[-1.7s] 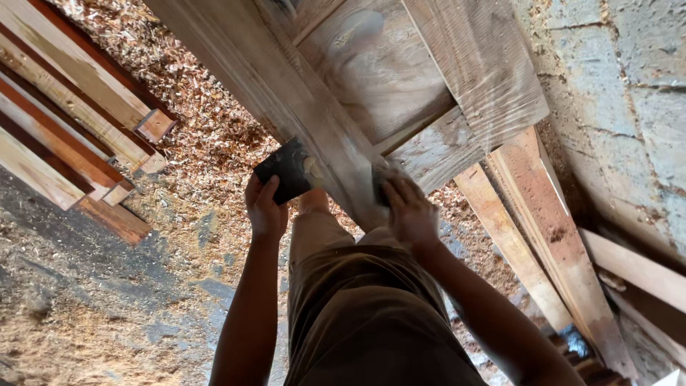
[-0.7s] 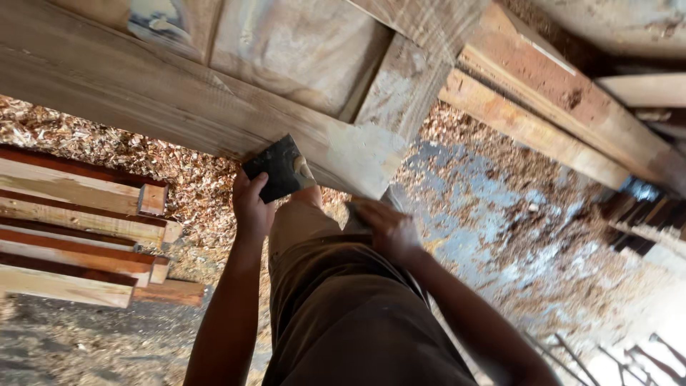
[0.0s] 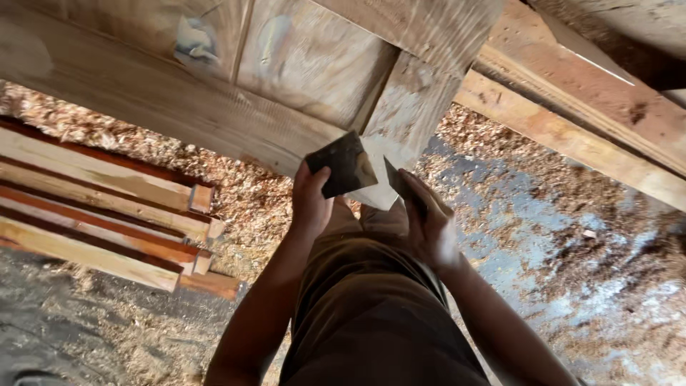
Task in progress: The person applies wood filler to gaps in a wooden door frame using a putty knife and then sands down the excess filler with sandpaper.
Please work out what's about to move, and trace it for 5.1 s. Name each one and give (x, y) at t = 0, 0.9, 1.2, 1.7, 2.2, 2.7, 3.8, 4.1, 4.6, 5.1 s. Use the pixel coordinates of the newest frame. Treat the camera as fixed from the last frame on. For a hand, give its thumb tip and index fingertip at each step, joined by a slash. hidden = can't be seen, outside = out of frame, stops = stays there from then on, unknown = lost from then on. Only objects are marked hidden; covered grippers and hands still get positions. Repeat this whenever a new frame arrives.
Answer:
dark metal scraper with filler blob: (342, 165) (277, 165) (161, 87) stops
dark metal putty scraper: (400, 182) (350, 183) (172, 91) (172, 91) (172, 91) (172, 91) (172, 91) (172, 91) (172, 91) outside
wooden panel door: (257, 64) (257, 64) (257, 64) (199, 76) (206, 68) (188, 75) (216, 69) outside stops
left hand: (327, 170)/(329, 157) (282, 155)/(279, 147) (247, 164)/(227, 154) (280, 197)/(284, 193) (253, 180)/(271, 173) (216, 196)/(246, 192) (246, 194)/(265, 193) (217, 206)/(184, 168) (162, 296)/outside (314, 70)/(293, 35)
right hand: (409, 201)/(406, 182) (395, 140)/(388, 140) (371, 131)/(369, 133) (407, 31)/(399, 45) (361, 11)/(353, 24) outside/(327, 19) (393, 12)/(378, 43) outside/(424, 4) (370, 8)/(380, 0) (360, 37)/outside

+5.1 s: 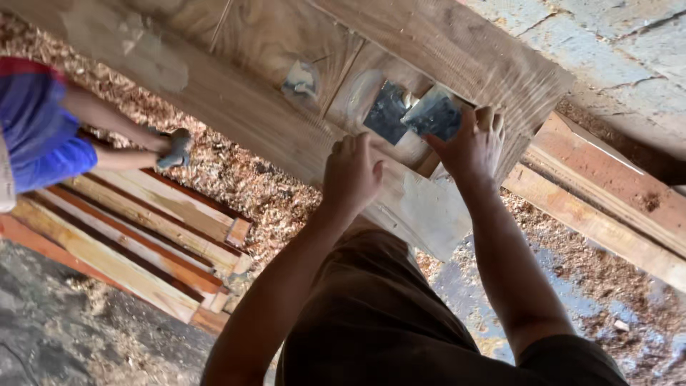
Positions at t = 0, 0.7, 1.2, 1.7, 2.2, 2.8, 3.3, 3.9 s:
dark metal putty scraper: (433, 115) (491, 144) (493, 152) (493, 157) (487, 156) (490, 157) (483, 159) (461, 150)
left hand: (383, 166)/(369, 135) (398, 143)/(384, 110) (397, 139)/(380, 103) (388, 136)/(373, 102) (376, 133)/(363, 94) (384, 133)/(364, 94) (382, 134)/(360, 96) (382, 130)/(366, 97)
right hand: (427, 139)/(463, 107) (467, 169)/(475, 168) (466, 175)/(473, 177) (467, 176)/(473, 178) (464, 175)/(470, 176) (465, 174)/(472, 175) (461, 175)/(468, 174) (449, 165)/(455, 167)

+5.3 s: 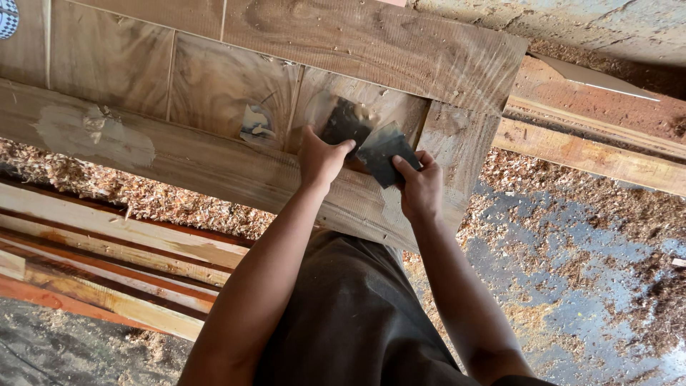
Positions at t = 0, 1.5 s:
dark metal scraper with filler blob: (349, 124) (383, 134)
dark metal putty scraper: (387, 154) (516, 67)
left hand: (351, 141)/(312, 127) (370, 143)/(376, 137)
right hand: (398, 156)/(403, 155) (535, 75)/(500, 67)

